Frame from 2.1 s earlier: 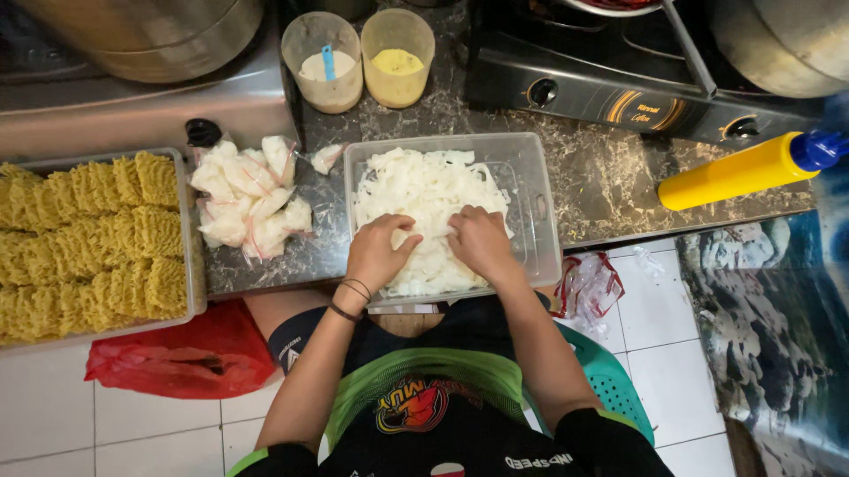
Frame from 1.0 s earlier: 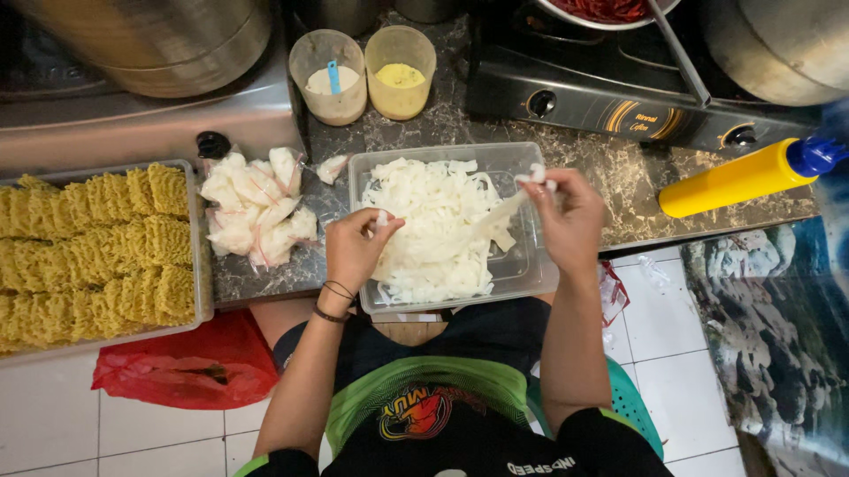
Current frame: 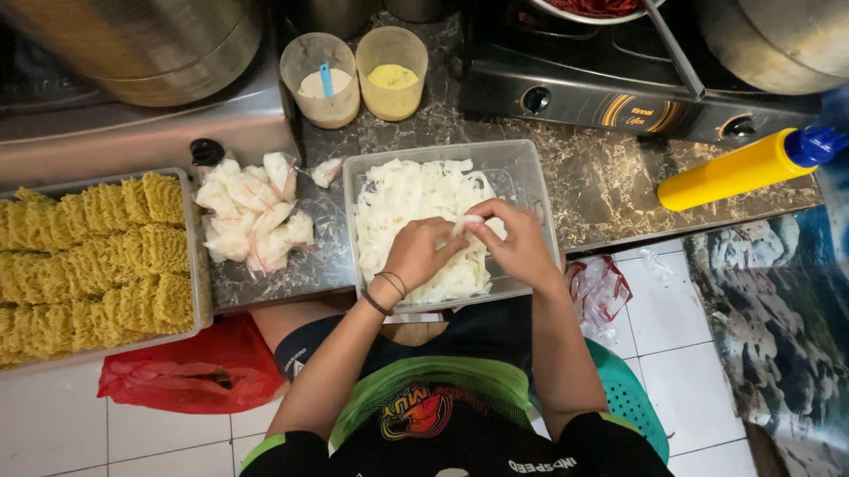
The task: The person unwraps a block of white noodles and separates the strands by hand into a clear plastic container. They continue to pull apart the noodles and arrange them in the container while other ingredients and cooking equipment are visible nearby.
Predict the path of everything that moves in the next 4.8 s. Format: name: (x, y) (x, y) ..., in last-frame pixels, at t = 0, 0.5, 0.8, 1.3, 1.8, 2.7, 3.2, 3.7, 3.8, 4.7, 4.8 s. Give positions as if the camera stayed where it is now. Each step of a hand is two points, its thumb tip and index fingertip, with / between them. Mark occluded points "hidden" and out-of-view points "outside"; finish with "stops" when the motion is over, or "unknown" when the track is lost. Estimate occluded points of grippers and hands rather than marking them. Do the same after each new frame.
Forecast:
white flat noodles: (424, 223) (432, 228) (428, 227) (422, 223) (426, 230) (427, 227) (422, 227) (403, 229) (406, 230) (411, 228) (415, 229)
left hand: (466, 245)/(457, 232) (405, 232)/(406, 223) (398, 243)/(397, 211) (446, 252)/(437, 244) (405, 221)/(407, 214) (427, 229)/(428, 219) (450, 254)/(445, 250) (449, 248)/(438, 230) (443, 243)/(433, 225) (397, 237)/(386, 215) (401, 239)/(391, 213)
right hand: (471, 224)/(474, 218) (506, 191)/(506, 167) (457, 259)/(456, 248) (454, 235)/(457, 225) (468, 237)/(467, 200) (442, 251)/(446, 236) (489, 199)/(496, 190) (445, 223)/(449, 212) (441, 232)/(439, 217) (449, 219)/(442, 186) (437, 243)/(419, 201)

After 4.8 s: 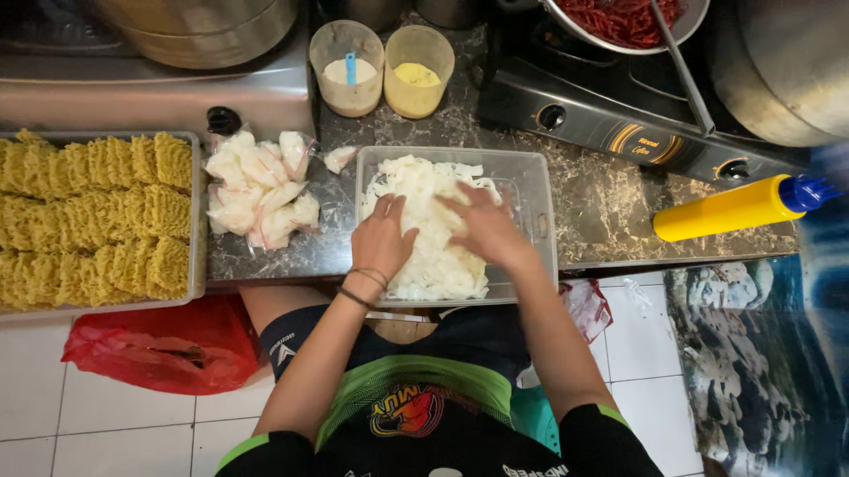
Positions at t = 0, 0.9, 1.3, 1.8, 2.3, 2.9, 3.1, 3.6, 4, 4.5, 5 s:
white flat noodles: (428, 227) (436, 227) (436, 226) (440, 229) (441, 226) (446, 234) (447, 233) (447, 225) (452, 223) (458, 230) (436, 222)
left hand: (414, 235)/(406, 208) (425, 274)/(420, 257) (423, 271)/(426, 244) (422, 268)/(418, 244) (411, 281)/(406, 257) (398, 278)/(401, 274) (401, 282)/(403, 278) (426, 287)/(420, 272) (418, 280)/(413, 269) (435, 252)/(430, 242) (428, 209)/(422, 195)
right hand: (448, 243)/(437, 200) (430, 223)/(412, 202) (471, 265)/(469, 251) (506, 240)/(493, 194) (510, 263)/(509, 242) (574, 199)/(562, 179) (572, 205)/(557, 185) (505, 242)/(507, 228) (456, 287)/(440, 267) (462, 218)/(452, 189) (436, 212)/(424, 204)

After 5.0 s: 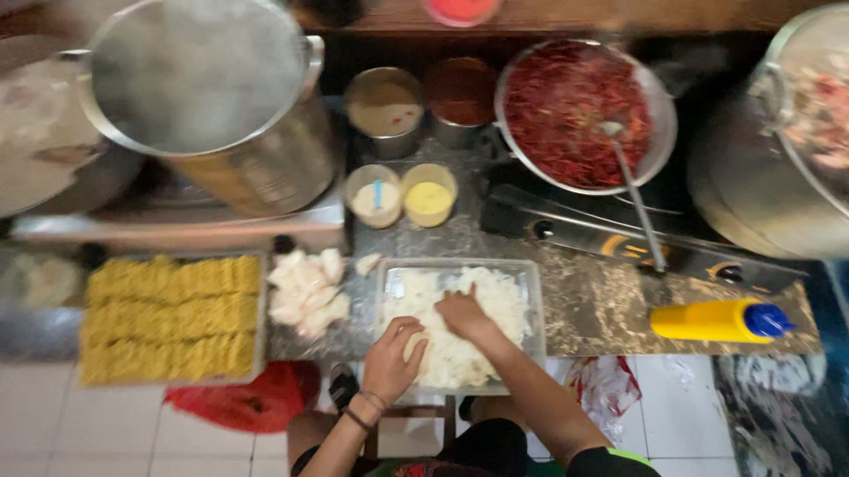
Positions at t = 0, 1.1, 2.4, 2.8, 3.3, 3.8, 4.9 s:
long metal ladle: (634, 193) (677, 156) (695, 161) (627, 159) (670, 130) (658, 135) (624, 163)
left hand: (424, 341)/(420, 330) (358, 389)/(334, 395) (319, 469)/outside (313, 443)/(292, 455) (338, 422)/(321, 429) (357, 413)/(338, 417) (355, 421)/(345, 429)
right hand: (450, 319)/(441, 310) (712, 211)/(727, 204) (716, 196)/(724, 202) (626, 164)/(637, 195) (680, 179)/(689, 180) (657, 170)/(674, 146) (653, 208)/(655, 202)

